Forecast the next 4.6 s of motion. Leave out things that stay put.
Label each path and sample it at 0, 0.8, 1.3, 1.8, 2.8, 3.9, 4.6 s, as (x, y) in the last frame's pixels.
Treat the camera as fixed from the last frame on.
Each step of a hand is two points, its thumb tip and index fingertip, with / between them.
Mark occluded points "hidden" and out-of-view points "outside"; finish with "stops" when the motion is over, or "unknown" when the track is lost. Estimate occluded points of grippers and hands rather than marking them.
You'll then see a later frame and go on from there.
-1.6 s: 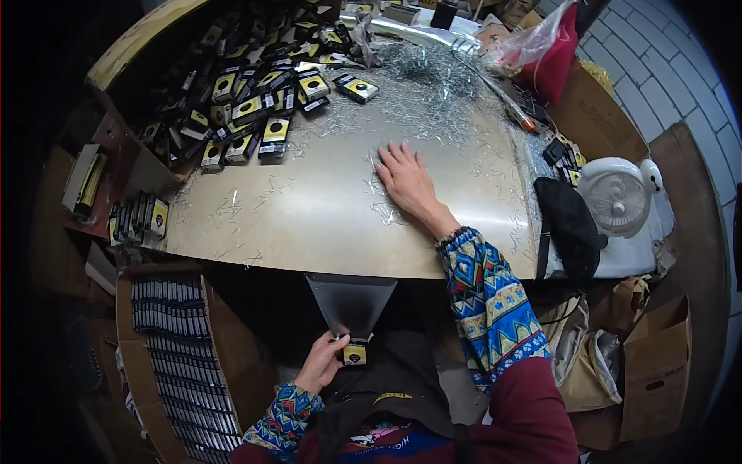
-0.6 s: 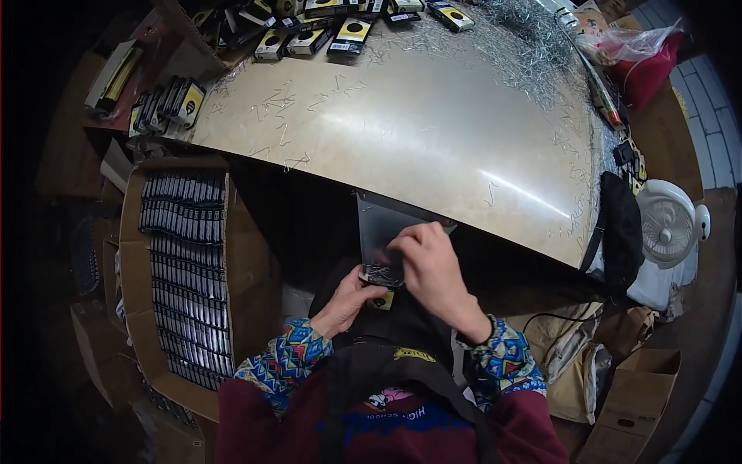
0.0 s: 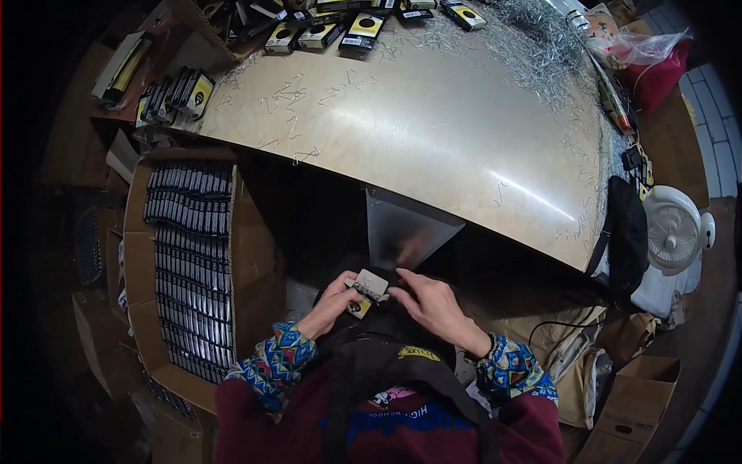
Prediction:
small black and yellow box: (363, 298) (383, 241) (386, 248) (393, 250) hidden (201, 91) (201, 91)
small black and yellow box: (363, 31) (363, 31) (363, 31) (363, 31) (363, 31) (368, 137) (379, 291)
left hand: (363, 294)/(365, 282) (406, 261)/(370, 204) (403, 259)/(384, 223) (400, 264)/(387, 227) (259, 75)/(258, 46) (360, 118)/(373, 110) (378, 277)/(382, 269)
right hand: (397, 290)/(396, 272) (420, 243)/(431, 213) (402, 253)/(397, 232) (404, 248)/(404, 233) (297, 126)/(294, 95) (457, 141)/(459, 114) (407, 246)/(395, 211)

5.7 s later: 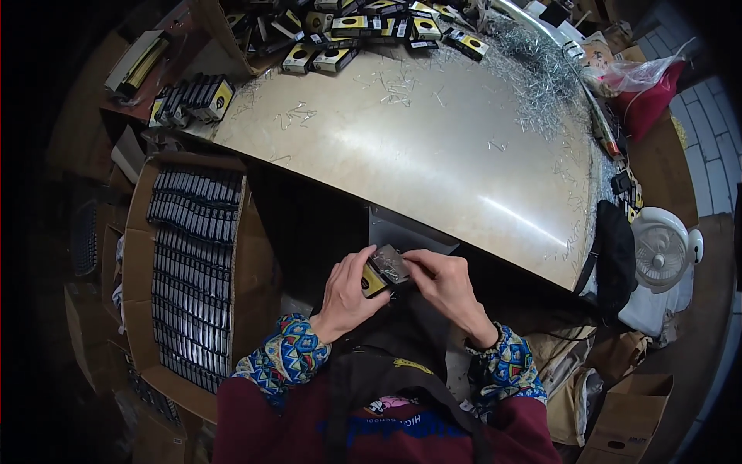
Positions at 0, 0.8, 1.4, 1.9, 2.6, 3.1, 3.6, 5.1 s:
small black and yellow box: (378, 275) (388, 258) (383, 261) (379, 257) (244, 91) stops
small black and yellow box: (334, 59) (334, 59) (334, 59) (334, 59) (334, 59) (278, 74) (347, 151) (360, 296)
small black and yellow box: hidden hidden hidden hidden (319, 50) (350, 68) stops
left hand: (382, 292)/(371, 245) (398, 277)/(383, 223) (392, 269)/(377, 233) (389, 266)/(376, 239) (320, 70)/(295, 54) (282, 85)/(274, 70) (355, 170)/(343, 133) (376, 310)/(352, 267)
right hand: (409, 265)/(407, 256) (415, 256)/(416, 239) (393, 265)/(392, 250) (394, 264)/(392, 253) (537, 142)/(543, 130) (450, 120)/(456, 96) (442, 134)/(438, 112) (388, 309)/(383, 292)

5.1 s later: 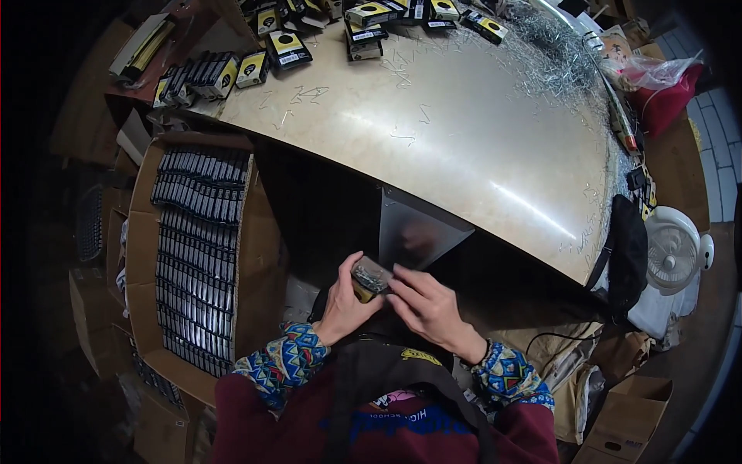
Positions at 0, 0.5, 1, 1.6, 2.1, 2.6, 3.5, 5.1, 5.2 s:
small black and yellow box: (253, 68) (253, 68) (253, 68) (269, 63) hidden hidden hidden hidden hidden
small black and yellow box: (368, 282) (383, 267) (382, 254) hidden hidden (240, 86) stops
small black and yellow box: (364, 46) (364, 46) (364, 46) (364, 46) (364, 46) (366, 49) (334, 135) (369, 286) (379, 276)
left hand: (383, 296)/(360, 251) (395, 275)/(378, 245) (392, 262)/(379, 238) (278, 56)/(249, 59) (277, 99)/(269, 73) (335, 74)/(350, 47) (335, 109)/(343, 106) (384, 294)/(369, 263) (394, 288)/(378, 250)
right hand: (396, 296)/(392, 278) (397, 272)/(397, 255) (396, 262)/(396, 252) (360, 232)/(349, 216) (444, 182)/(432, 163) (454, 54)/(461, 42) (480, 172)/(481, 145) (408, 283)/(402, 269) (406, 280)/(401, 265)

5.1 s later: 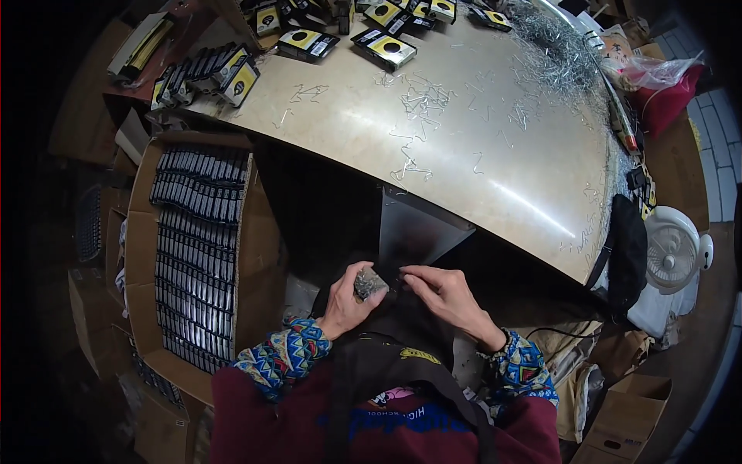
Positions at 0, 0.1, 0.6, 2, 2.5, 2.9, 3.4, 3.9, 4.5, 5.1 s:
small black and yellow box: (370, 285) (380, 275) (408, 252) (404, 233) (402, 238) (401, 234) (398, 241) (347, 172) (255, 75) (255, 75)
small black and yellow box: (384, 49) (384, 49) (384, 49) (384, 49) (384, 49) (384, 49) (384, 49) (384, 49) (388, 52) (367, 163)
left hand: (384, 293)/(369, 262) (395, 288)/(378, 249) (412, 275)/(401, 222) (419, 254)/(396, 200) (417, 248)/(392, 205) (409, 246)/(394, 208) (404, 249)/(392, 218) (351, 181)/(332, 136) (391, 70)/(390, 54) (369, 135)/(377, 133)
right hand: (409, 282)/(403, 268) (407, 279)/(402, 264) (429, 247)/(431, 229) (419, 254)/(427, 227) (422, 242)/(414, 225) (425, 230)/(415, 218) (409, 240)/(409, 226) (396, 206)/(391, 184) (525, 119)/(535, 101) (485, 141)/(496, 119)

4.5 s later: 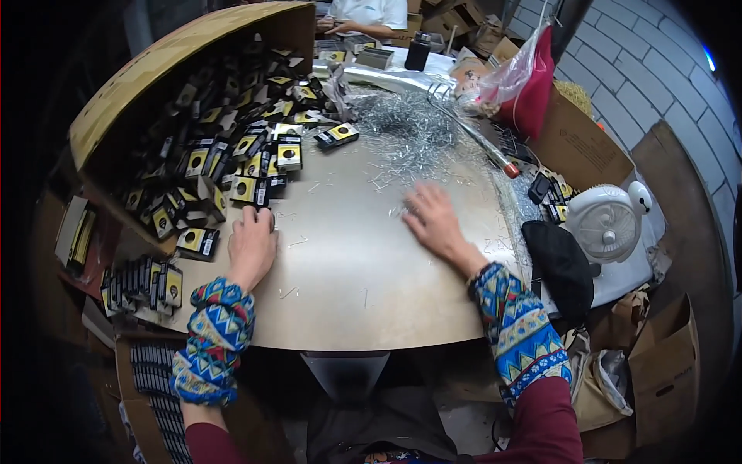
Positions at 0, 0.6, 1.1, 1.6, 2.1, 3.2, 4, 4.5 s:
small black and yellow box: (264, 217) (283, 335) (299, 401) (354, 412) (353, 409) (334, 397) (334, 387) hidden
left hand: (273, 233)/(266, 219) (272, 313)/(278, 306) (284, 387)/(292, 380) (348, 400)/(348, 390) (365, 409)/(355, 395) (356, 394)/(321, 376) (356, 382)/(323, 353) (210, 270)/(203, 244)
right hand: (405, 214)/(408, 190) (375, 259)/(378, 231) (398, 240)/(394, 220) (328, 325)/(323, 297) (365, 380)/(347, 373) (344, 397)/(336, 382) (352, 379)/(346, 371) (279, 281)/(268, 255)

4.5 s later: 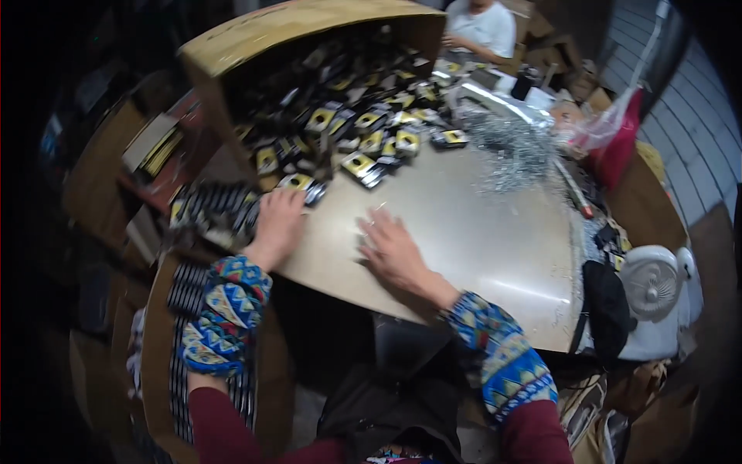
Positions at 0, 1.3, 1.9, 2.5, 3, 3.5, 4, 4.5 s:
small black and yellow box: (301, 187) (357, 269) (340, 354) (387, 391) (383, 378) (392, 362) (391, 348) (395, 350)
left hand: (301, 219)/(303, 193) (357, 273)/(358, 259) (332, 334)/(341, 329) (386, 379)/(388, 370) (395, 394)/(380, 375) (395, 389)/(377, 347) (402, 363)/(381, 329) (403, 358)/(387, 327)
right hand: (368, 248)/(366, 222) (455, 261)/(456, 240) (462, 264)/(462, 242) (404, 341)/(415, 308) (397, 391)/(387, 381) (412, 359)/(410, 351) (410, 355)/(412, 333) (402, 343)/(403, 334)

